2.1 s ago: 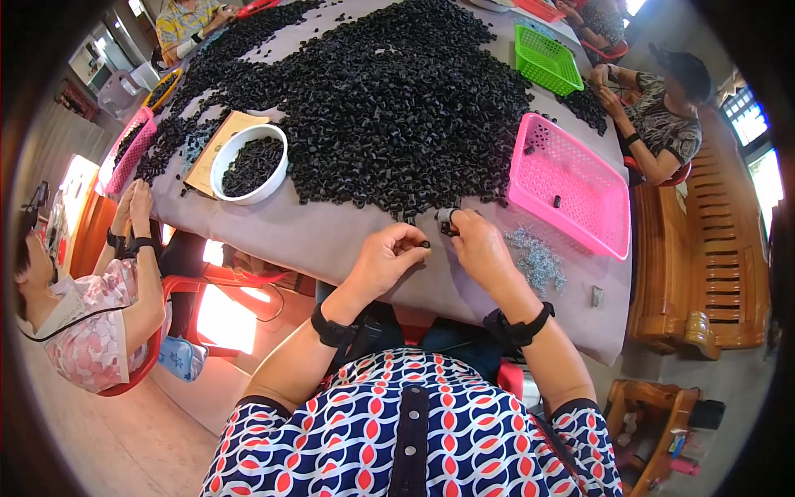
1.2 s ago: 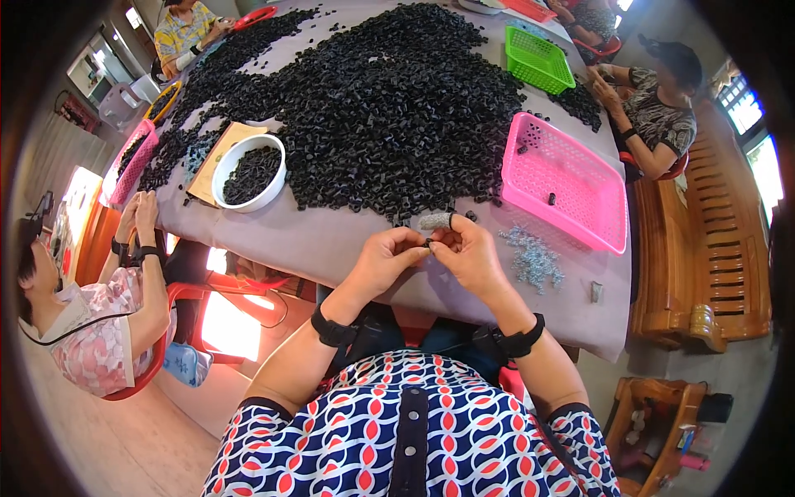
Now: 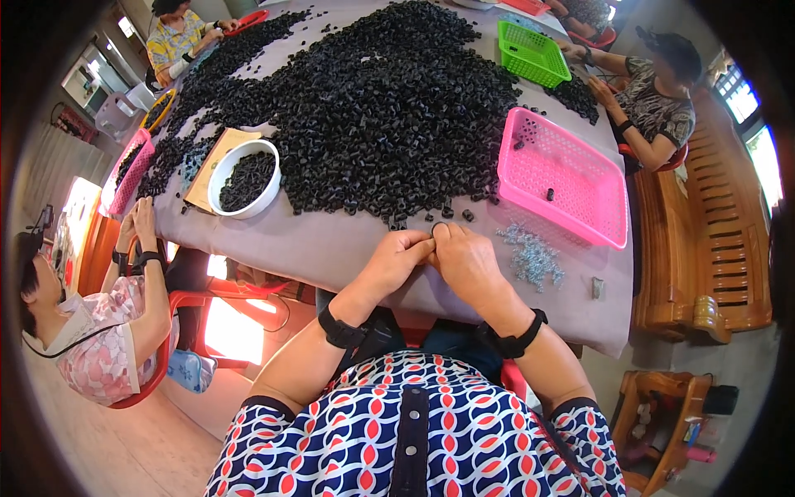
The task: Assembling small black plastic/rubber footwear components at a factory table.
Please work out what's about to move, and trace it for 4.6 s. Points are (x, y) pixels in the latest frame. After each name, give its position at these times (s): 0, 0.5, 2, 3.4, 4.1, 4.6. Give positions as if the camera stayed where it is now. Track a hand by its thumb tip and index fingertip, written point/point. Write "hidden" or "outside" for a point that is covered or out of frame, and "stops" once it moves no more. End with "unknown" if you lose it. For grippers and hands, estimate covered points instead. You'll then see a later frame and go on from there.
small black plastic cap: (432, 246) (429, 242) (574, 193) hidden hidden hidden
small black plastic sleeve: (429, 217) hidden (437, 228) (439, 254) (440, 256) (442, 260)
left hand: (431, 244)/(441, 252) (424, 234)/(436, 237) (441, 238)/(440, 227) (436, 261)/(442, 242) (436, 252)/(436, 250) (441, 260)/(445, 267)
right hand: (433, 253)/(441, 242) (426, 251)/(437, 236) (568, 198)/(579, 192) (464, 257)/(463, 244) (451, 253)/(448, 234) (449, 259)/(443, 235)

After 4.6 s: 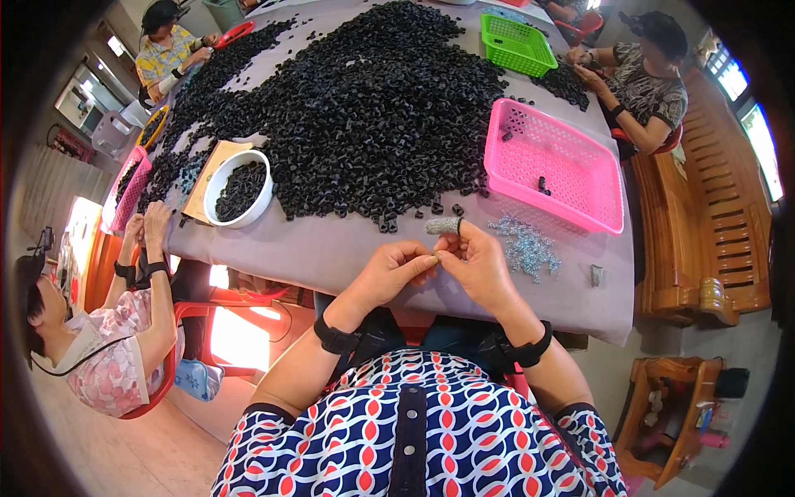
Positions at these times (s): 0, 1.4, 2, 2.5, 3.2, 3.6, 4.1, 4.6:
small black plastic sleeve: (434, 256) (412, 243) (416, 241) hidden hidden hidden (458, 238) (568, 191)
left hand: (432, 257)/(437, 264) (408, 248)/(416, 245) (414, 245)/(425, 242) (438, 236)/(446, 241) (449, 235)/(454, 247) (450, 235)/(452, 253) (440, 229)/(449, 249) (425, 230)/(437, 241)
right hand: (440, 255)/(433, 231) (433, 223)/(425, 210) (422, 237)/(418, 223) (450, 239)/(452, 234) (442, 249)/(453, 238) (442, 247)/(456, 240) (449, 247)/(466, 245) (556, 192)/(570, 202)

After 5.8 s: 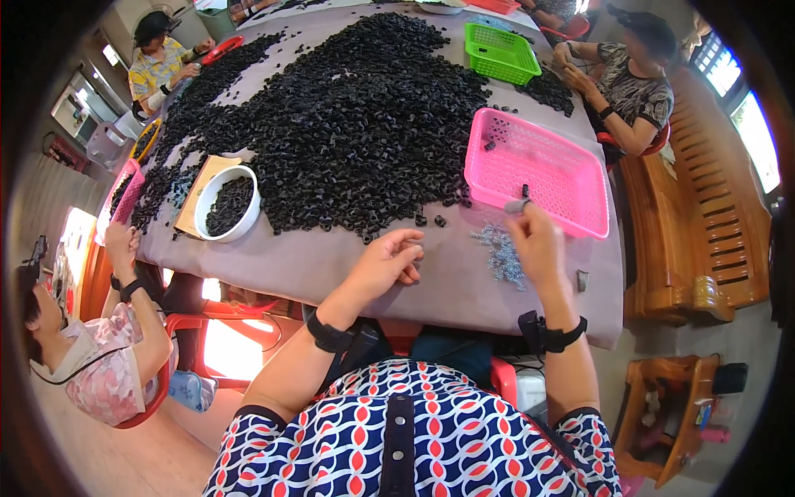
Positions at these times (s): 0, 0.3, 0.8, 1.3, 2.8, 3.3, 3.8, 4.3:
small black plastic sleeve: (420, 220) (421, 221) (421, 238) (412, 254) (398, 249) stops
left hand: (417, 246)/(424, 246) (421, 229)/(423, 210) (421, 242)/(417, 234) (413, 259)/(416, 245) (401, 257)/(402, 247) (403, 256)/(402, 247) stops
right hand: (514, 223)/(524, 220) (479, 242)/(479, 234) (490, 243)/(497, 243) (490, 249)/(500, 248) (519, 248)/(520, 239) (494, 257)/(495, 251) (501, 248)/(500, 235) (488, 253)/(487, 234)

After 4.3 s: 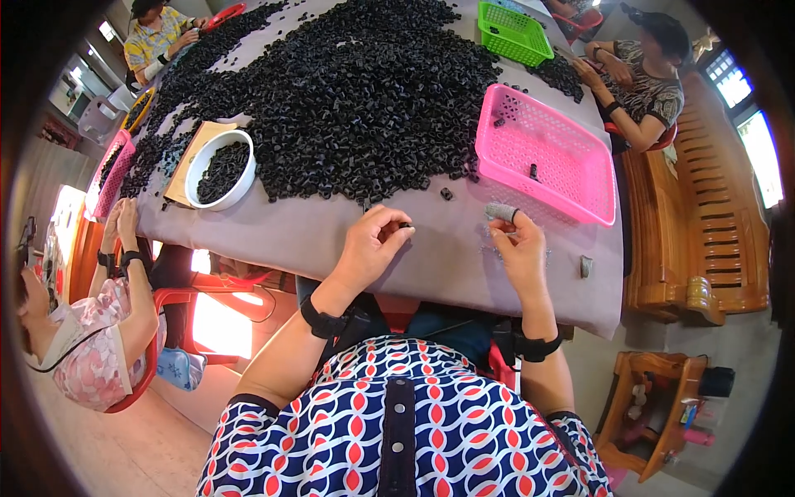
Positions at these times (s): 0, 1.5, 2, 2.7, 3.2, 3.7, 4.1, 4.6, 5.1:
small black plastic sleeve: (405, 225) hidden hidden (406, 245) (386, 220) (396, 221) (391, 223) stops
left hand: (408, 233)/(407, 225) (424, 247)/(428, 244) (427, 249)/(430, 247) (406, 250)/(414, 243) (384, 226)/(389, 219) (390, 226)/(405, 211) (393, 228)/(398, 217) (388, 230)/(387, 219) (396, 231)/(395, 221)
right hand: (493, 231)/(493, 211) (432, 255)/(425, 245) (437, 246)/(438, 237) (410, 242)/(403, 224) (407, 198)/(398, 180) (424, 207)/(422, 198) (420, 206)/(413, 196) (418, 203)/(416, 194) (418, 177)/(396, 165)

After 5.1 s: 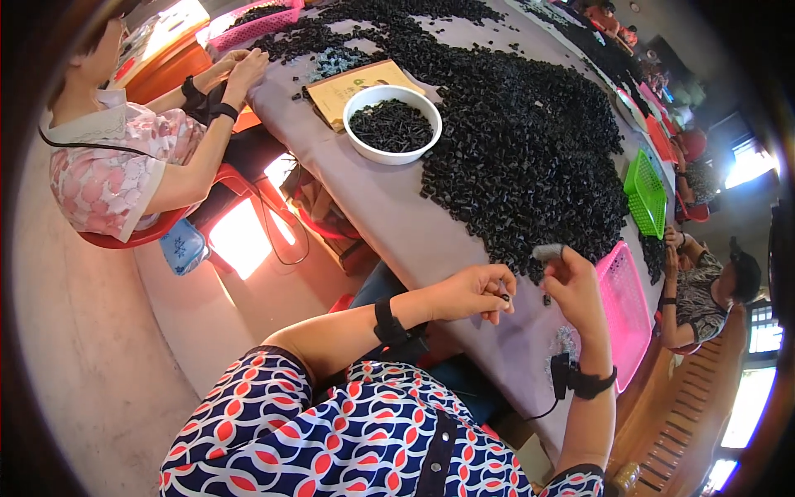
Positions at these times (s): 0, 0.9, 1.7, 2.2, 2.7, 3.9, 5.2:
small black plastic sleeve: (506, 297) (504, 301) (504, 311) (504, 312) (503, 313) (505, 312) (497, 304)
left hand: (507, 305)/(510, 297) (504, 310)/(511, 302) (502, 320)/(509, 312) (501, 319)/(509, 312) (504, 322)/(508, 314) (503, 319)/(510, 313) (498, 309)/(500, 294)
right hand: (549, 279)/(541, 256) (526, 235)/(523, 220) (458, 186)/(458, 174) (472, 177)/(472, 168) (460, 180)/(454, 170) (495, 183)/(491, 170) (508, 307)/(514, 290)

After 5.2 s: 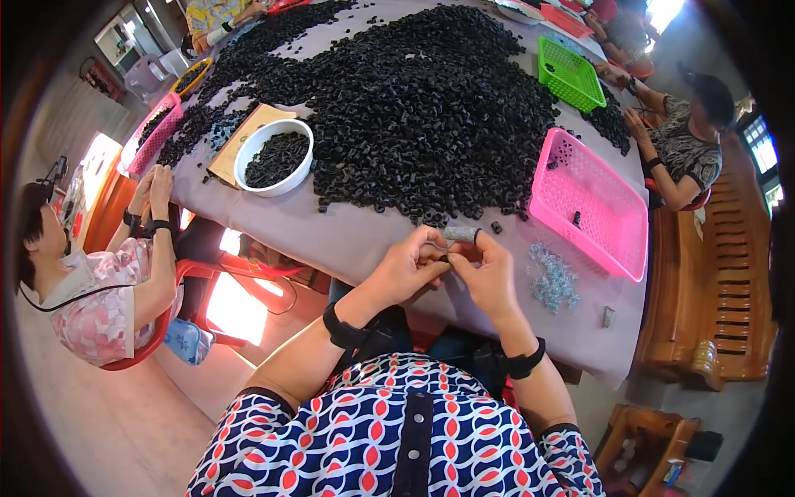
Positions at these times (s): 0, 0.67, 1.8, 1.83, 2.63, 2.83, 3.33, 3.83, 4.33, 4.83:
left hand: (446, 263)/(442, 247) (444, 267)/(449, 247) (438, 253)/(442, 249) stops
right hand: (453, 256)/(451, 236) (454, 260)/(449, 248) (448, 260)/(448, 248) (448, 256)/(449, 246) (482, 233)/(482, 225) (470, 223)/(471, 217) (468, 236)/(468, 230) (467, 242)/(458, 225) (453, 250)/(451, 239) (453, 256)/(454, 247)

